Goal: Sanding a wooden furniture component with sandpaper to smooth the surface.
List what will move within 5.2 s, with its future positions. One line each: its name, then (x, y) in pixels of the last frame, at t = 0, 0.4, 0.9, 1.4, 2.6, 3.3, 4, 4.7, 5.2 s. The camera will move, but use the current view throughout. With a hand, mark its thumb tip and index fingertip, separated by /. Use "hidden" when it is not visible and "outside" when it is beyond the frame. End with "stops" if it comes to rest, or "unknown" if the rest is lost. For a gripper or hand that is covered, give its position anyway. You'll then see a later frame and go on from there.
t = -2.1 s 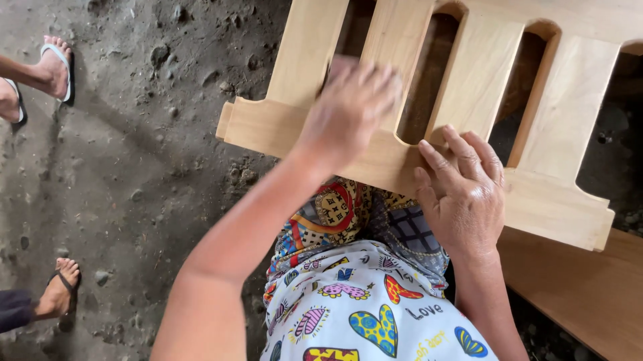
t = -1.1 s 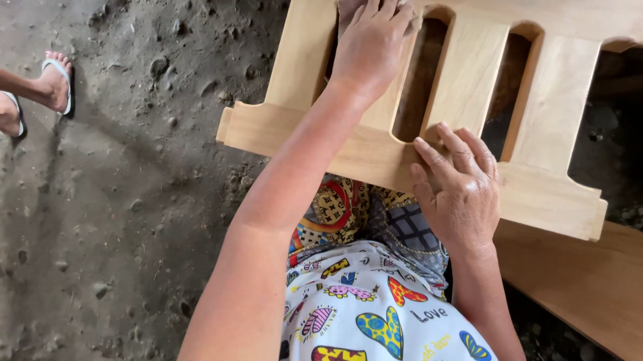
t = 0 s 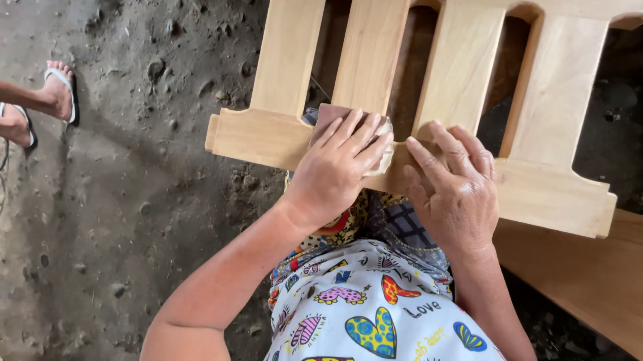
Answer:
slatted light wooden panel: (427, 72) (428, 72) (422, 73) (423, 76) (411, 83) (413, 78) (410, 78) (413, 77) (416, 74)
folded reddish sandpaper: (350, 132) (395, 14) (340, 116) (337, 69) (341, 98) (234, 110) (268, 81) (277, 117) (286, 87)
left hand: (369, 150)/(390, 128) (429, 34)/(427, 23) (358, 140)/(376, 109) (359, 88)/(373, 55) (367, 123)/(377, 92) (265, 121)/(264, 92) (299, 94)/(302, 76) (308, 136)/(314, 115) (317, 109)/(321, 87)
right hand: (414, 169)/(411, 143) (415, 167)/(412, 143) (411, 165)/(410, 141) (410, 167)/(411, 142) (409, 207)/(407, 164) (359, 189)/(357, 142) (382, 197)/(383, 154) (385, 173)/(389, 152) (388, 170)/(391, 152)

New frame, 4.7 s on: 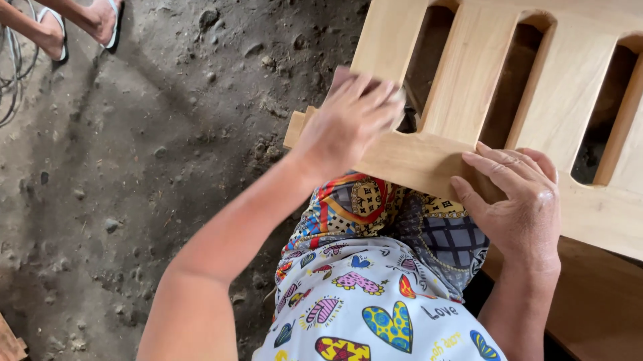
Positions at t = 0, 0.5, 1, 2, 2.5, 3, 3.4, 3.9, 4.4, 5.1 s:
folded reddish sandpaper: (362, 92) (380, 64) (403, 34) (367, 30) (367, 33) (360, 105) (409, 16) (364, 115) hidden hidden
left hand: (385, 121)/(402, 100) (403, 95)/(418, 73) (431, 68)/(435, 55) (394, 56)/(406, 38) (394, 60)/(404, 37) (374, 137)/(397, 110) (437, 31)/(444, 18) (377, 148)/(400, 127) (424, 47)/(431, 28) unknown

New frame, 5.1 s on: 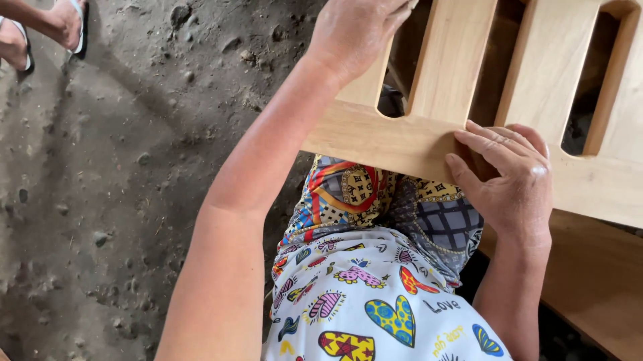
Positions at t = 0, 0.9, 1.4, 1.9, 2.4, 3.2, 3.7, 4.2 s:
slatted light wooden panel: (508, 58) (506, 63) (507, 63) (506, 67) (506, 62) (500, 73) (496, 78) (493, 87)
folded reddish sandpaper: hidden (398, 138) (441, 150) (452, 146) (445, 144) (452, 156) (563, 162) outside
right hand: (451, 155)/(458, 136) (492, 151)/(479, 128) (489, 147)/(491, 122) (401, 207)/(417, 158) (405, 190)/(428, 139) (422, 175)/(432, 155) (537, 167)/(542, 158) outside

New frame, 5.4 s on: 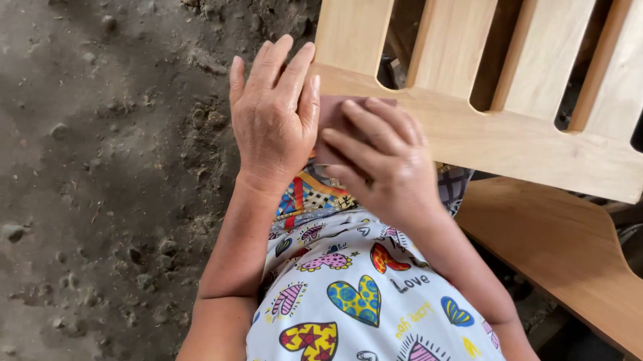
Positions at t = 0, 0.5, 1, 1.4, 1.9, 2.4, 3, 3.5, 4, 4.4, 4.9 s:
slatted light wooden panel: (492, 52) (487, 54) (488, 57) (468, 54) (465, 50) (500, 29) (508, 23) (511, 19) (513, 18) (507, 28) (491, 28)
folded reddish sandpaper: (352, 124) (553, 149) (466, 126) (517, 147) (314, 111) (535, 127) (547, 59) outside (564, 47) (451, 67) outside
left hand: (312, 78)/(310, 48) (312, 80)/(311, 49) (310, 80)/(312, 52) (306, 113)/(266, 27) (269, 116)/(254, 21) (385, 90)/(375, 30) (381, 85)/(376, 46) (378, 80)/(376, 56) (380, 84)/(378, 58) (380, 89)/(373, 58) (375, 89)/(370, 65)
right hand: (335, 162)/(336, 132) (514, 160)/(536, 138) (428, 174)/(449, 130) (488, 168)/(510, 136) (326, 150)/(294, 111) (517, 139)/(524, 116) (531, 79)/(531, 54) outside (552, 66)/(549, 44) (449, 90)/(450, 69) outside

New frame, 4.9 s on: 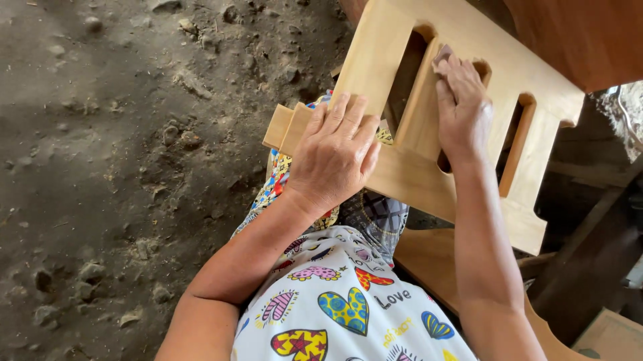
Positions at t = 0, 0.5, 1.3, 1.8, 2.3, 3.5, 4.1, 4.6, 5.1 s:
slatted light wooden panel: (460, 115) (461, 116) (459, 115) (452, 118) (452, 117) (472, 114) (467, 114) (475, 116) (480, 113)
folded reddish sandpaper: (446, 62) (415, 115) (443, 72) (373, 115) (366, 66) (478, 188) (486, 130) (500, 102) (528, 205)
left hand: (377, 141)/(375, 122) (379, 145)/(375, 120) (380, 142)/(376, 120) (384, 157)/(364, 93) (393, 165)/(369, 93) (371, 139)/(363, 112) stops
right hand: (439, 83)/(439, 66) (411, 134)/(407, 115) (431, 92)/(430, 74) (351, 151)/(350, 116) (374, 97)/(356, 68) (467, 202)/(471, 182) (474, 145)/(479, 124) (489, 124)/(491, 102) (521, 214)/(524, 196)

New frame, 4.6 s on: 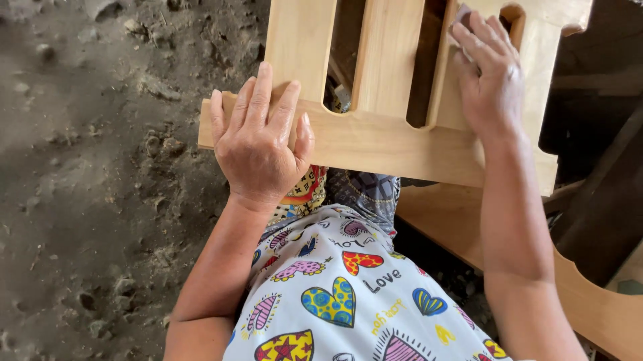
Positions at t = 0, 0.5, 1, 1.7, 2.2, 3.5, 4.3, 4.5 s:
slatted light wooden panel: (422, 56) (430, 51) (432, 49) (429, 53) (423, 45) (422, 67) (396, 129) (394, 134)
folded reddish sandpaper: (466, 26) (524, 142) (539, 40) (570, 48) (541, 37) (547, 45) (536, 161) (535, 173)
left hand: (304, 116)/(295, 86) (307, 114)/(298, 84) (302, 113)/(296, 84) (302, 114)/(297, 85) (303, 115)/(298, 84) (298, 117)/(273, 69) (255, 165)/(230, 131) (252, 165)/(220, 125)
right hand: (460, 57)/(456, 29) (517, 154)/(519, 133) (525, 64)/(528, 39) (557, 56)/(561, 60) (529, 61)/(534, 32) (532, 60)/(542, 41) (525, 166)/(514, 169) (526, 174)/(519, 170)

